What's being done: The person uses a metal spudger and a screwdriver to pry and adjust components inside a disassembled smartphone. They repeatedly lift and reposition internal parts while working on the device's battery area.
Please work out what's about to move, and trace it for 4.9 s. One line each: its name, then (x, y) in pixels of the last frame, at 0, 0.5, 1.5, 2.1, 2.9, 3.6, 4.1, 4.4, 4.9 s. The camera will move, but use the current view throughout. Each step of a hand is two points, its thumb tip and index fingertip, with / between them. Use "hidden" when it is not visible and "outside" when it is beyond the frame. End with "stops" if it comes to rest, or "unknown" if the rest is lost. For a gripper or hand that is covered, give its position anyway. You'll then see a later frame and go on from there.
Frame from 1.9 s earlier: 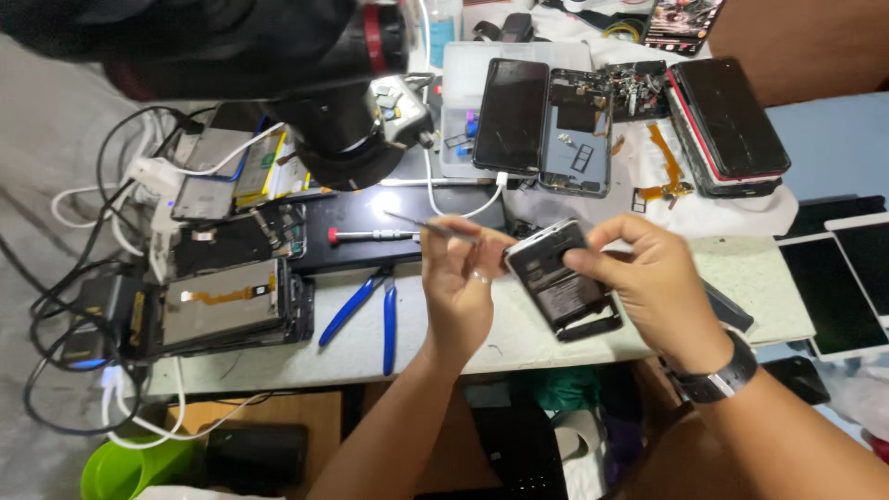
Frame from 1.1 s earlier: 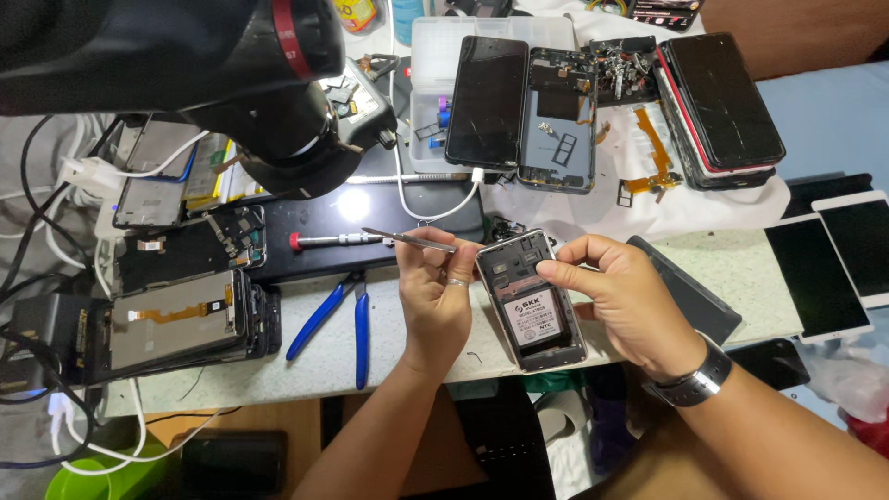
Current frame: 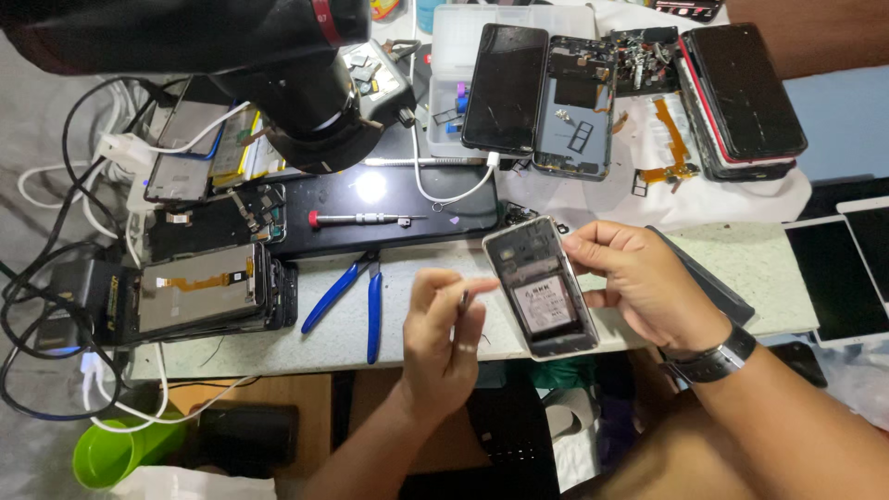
opened smartphone with white-labelled battery: (540, 287) (544, 288) (517, 303) (534, 300) (518, 274) (525, 254) stops
metal spudger: (463, 303) (399, 292) (461, 240) (505, 261) (547, 213) (530, 149) stops
red-capped precision screwdriver: (364, 218) (364, 218) (364, 218) (364, 218) (379, 220) (404, 235) (459, 278) (462, 270) (469, 271)
left hand: (482, 302)/(492, 283) (391, 303)/(405, 284) (481, 235)/(481, 244) (515, 282)/(504, 271) (377, 236)/(370, 231) (366, 275)/(381, 250) (458, 293)/(454, 299) (463, 280)/(453, 290) (471, 279)/(468, 286)
right hand: (574, 239)/(567, 254) (561, 309)/(564, 288) (525, 314)/(516, 298) (511, 310)/(531, 271) (517, 260)/(531, 253) (509, 219)/(529, 221) stops

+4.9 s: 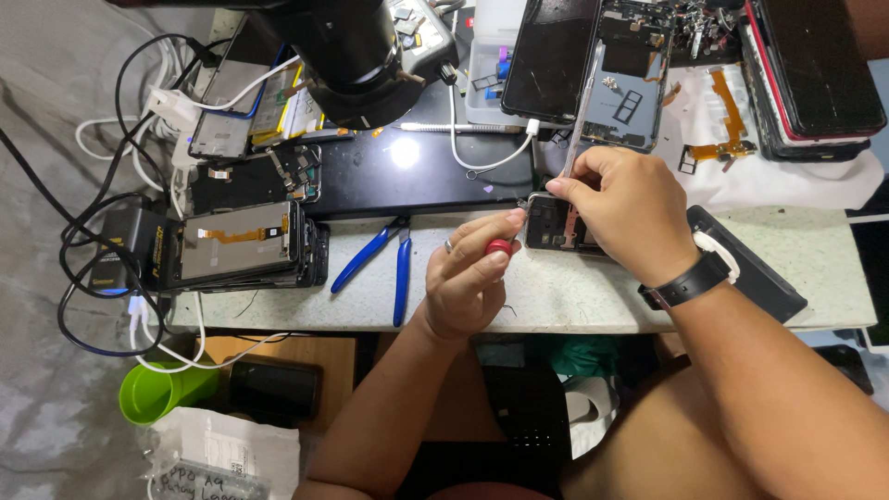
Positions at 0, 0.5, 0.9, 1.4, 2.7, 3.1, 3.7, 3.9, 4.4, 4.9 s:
metal spudger: (583, 111) (595, 107) (606, 122) (603, 138) (610, 133) (619, 114) stops
red-capped precision screwdriver: (508, 237) (524, 237) (524, 240) (519, 238) (521, 234) (518, 224) (518, 223) (522, 218) (517, 227) (517, 225)
left hand: (511, 244)/(509, 248) (536, 245)/(533, 247) (512, 270)/(520, 251) (509, 264)/(520, 246) (518, 253)/(528, 242) (531, 235)/(517, 231) (516, 240)/(509, 232) (513, 251)/(516, 230) (524, 245)/(509, 230) (524, 240)/(510, 228)

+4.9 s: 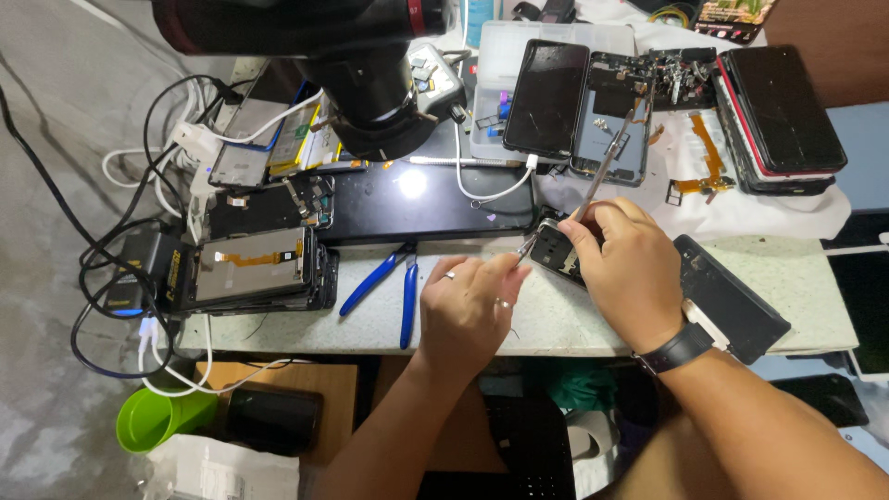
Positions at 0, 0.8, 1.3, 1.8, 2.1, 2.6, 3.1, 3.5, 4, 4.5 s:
opened smartphone with white-labelled battery: (561, 254) (561, 256) (563, 255) (562, 252) (562, 252) (562, 253) (561, 251) (561, 251) (596, 267) (596, 268)
metal spudger: (607, 161) (605, 167) (599, 178) (596, 172) (596, 173) (599, 176) (598, 178) (598, 172) (635, 152) (635, 153)
red-capped precision screwdriver: (521, 253) (525, 252) (523, 253) (518, 258) (522, 254) (518, 258) (497, 260) (490, 252) (539, 236) (529, 228)
left hand: (527, 268)/(514, 256) (530, 284)/(514, 261) (524, 279)/(513, 262) (527, 278)/(511, 263) (528, 282)/(513, 265) (518, 279)/(512, 266) (490, 257)/(482, 253) (484, 256)/(477, 251) (515, 252)/(523, 244) (503, 248)/(509, 242)
right hand: (566, 223)/(582, 229) (567, 224)/(581, 230) (567, 229)/(574, 228) (568, 226)/(573, 225) (567, 225)/(572, 225) (568, 224)/(574, 219) (565, 223)/(573, 220) (566, 219)/(574, 215) (588, 216)/(590, 208) (588, 215)/(590, 207)

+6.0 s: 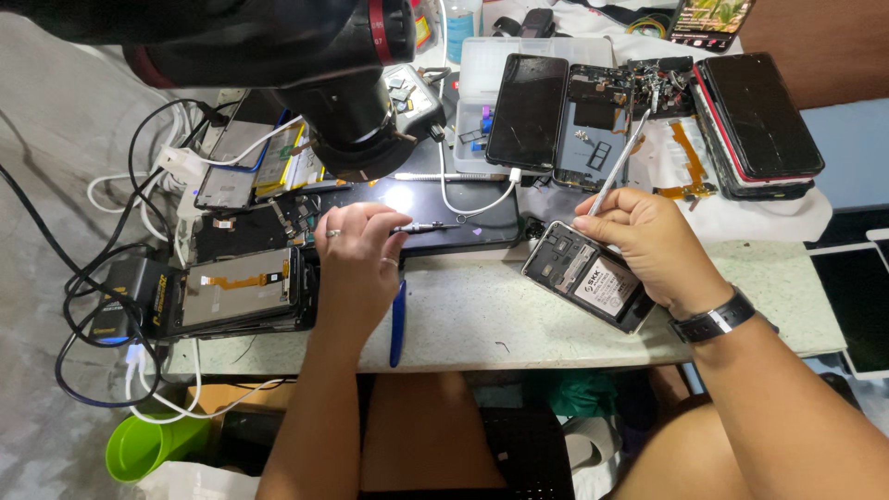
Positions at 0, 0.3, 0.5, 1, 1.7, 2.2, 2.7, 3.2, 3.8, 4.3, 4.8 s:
opened smartphone with white-labelled battery: (589, 278) (539, 268) (533, 286) (534, 296) (533, 296) (532, 294) (531, 291) (529, 293) (546, 292) (521, 295) (523, 292)
metal spudger: (621, 162) (548, 221) (530, 233) (515, 225) (458, 233) (493, 253) (463, 272) (437, 260) (445, 275) (459, 263) (471, 272)
left hand: (402, 237)/(402, 221) (505, 270)/(495, 233) (533, 272)/(524, 233) (524, 257)/(519, 247) (479, 244)/(480, 243) (507, 273)/(499, 263) (484, 273)/(482, 270) (458, 264)/(459, 262) (471, 283)/(466, 273) (478, 266)/(472, 264) (494, 281)/(485, 274)
right hand: (582, 221)/(579, 214) (543, 261)/(544, 243) (529, 278)/(528, 255) (535, 301)/(540, 272) (539, 305)/(537, 287) (538, 304)/(540, 286) (538, 306)/(542, 286) (541, 306)/(542, 287) (531, 320)/(521, 288) (527, 303)/(526, 285) (529, 303)/(529, 285)

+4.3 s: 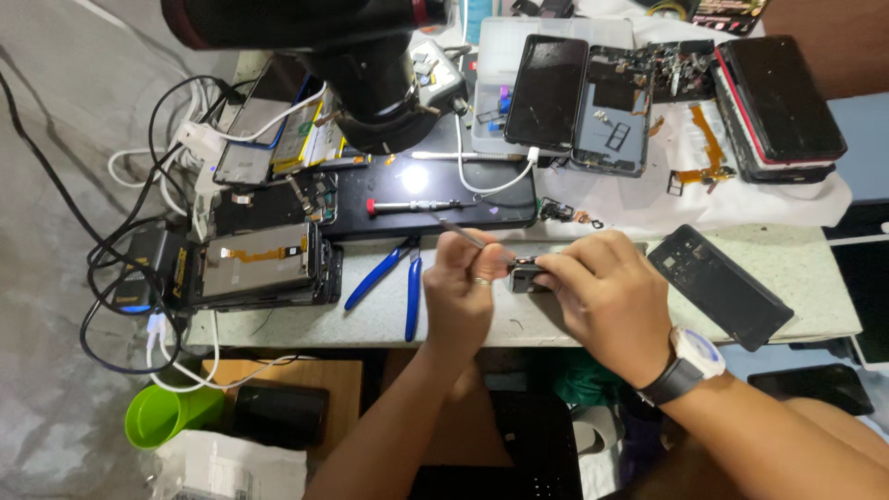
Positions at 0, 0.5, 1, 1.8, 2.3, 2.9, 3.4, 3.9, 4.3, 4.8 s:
opened smartphone with white-labelled battery: (539, 274) (541, 270) (543, 269) (614, 238) (613, 241) (610, 236) (609, 247) (602, 250) (597, 252) (595, 255)
metal spudger: (476, 242) (489, 250) (475, 220) (496, 176) (493, 184) (492, 221) (532, 234) (528, 195) (528, 185) (531, 197)
left hand: (495, 245)/(489, 243) (512, 260)/(503, 251) (502, 234)/(495, 226) (523, 179)/(520, 177) (516, 182)/(513, 181) (529, 216)/(521, 207) (574, 234)/(554, 219) (558, 208)/(550, 200) (562, 204)/(551, 197) (553, 199)/(542, 197)
right hand: (544, 282)/(545, 264) (547, 282)/(548, 263) (544, 267)/(551, 254) (619, 200)/(620, 199) (618, 202)/(618, 202) (575, 267)/(629, 200) (573, 287)/(639, 206) (572, 288)/(632, 208) (572, 292)/(620, 207) (570, 289)/(615, 208)

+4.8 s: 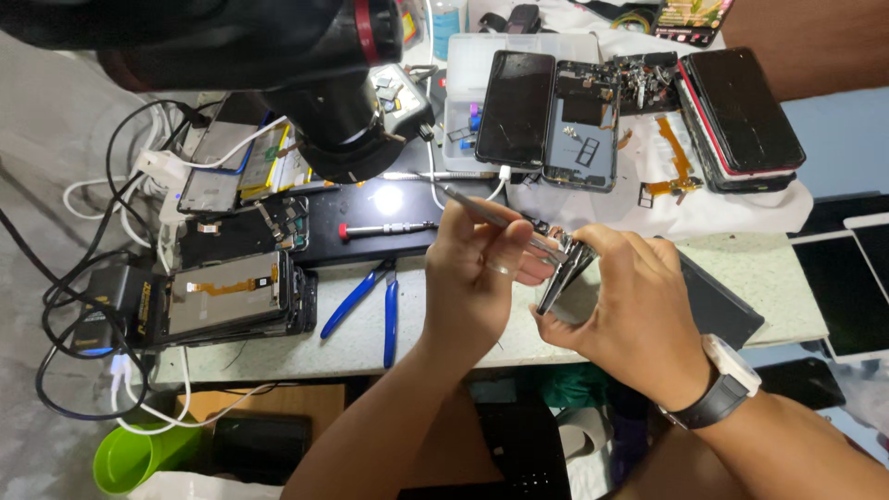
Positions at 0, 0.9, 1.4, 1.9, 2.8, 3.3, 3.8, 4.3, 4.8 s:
opened smartphone with white-labelled battery: (567, 275) (559, 279) (556, 280) (569, 265) (559, 263) (554, 268) (557, 264) (559, 249) (545, 231)
metal spudger: (500, 222) (492, 225) (491, 207) (482, 215) (464, 229) (469, 224) (482, 219) (588, 322) (461, 188)
left hand: (522, 224)/(511, 221) (528, 235)/(509, 228) (530, 222)/(512, 218) (559, 284)/(563, 268) (509, 243)/(495, 236) (504, 236)/(488, 229) (509, 244)/(503, 225) (564, 298)/(546, 303) (500, 200)/(489, 190)
right hand: (545, 308)/(583, 229) (540, 312)/(573, 235) (535, 313)/(566, 235) (538, 313)/(562, 232) (530, 302)/(565, 220) (531, 306)/(559, 228) (533, 304)/(563, 223) (540, 306)/(553, 242) (519, 272)/(550, 188)

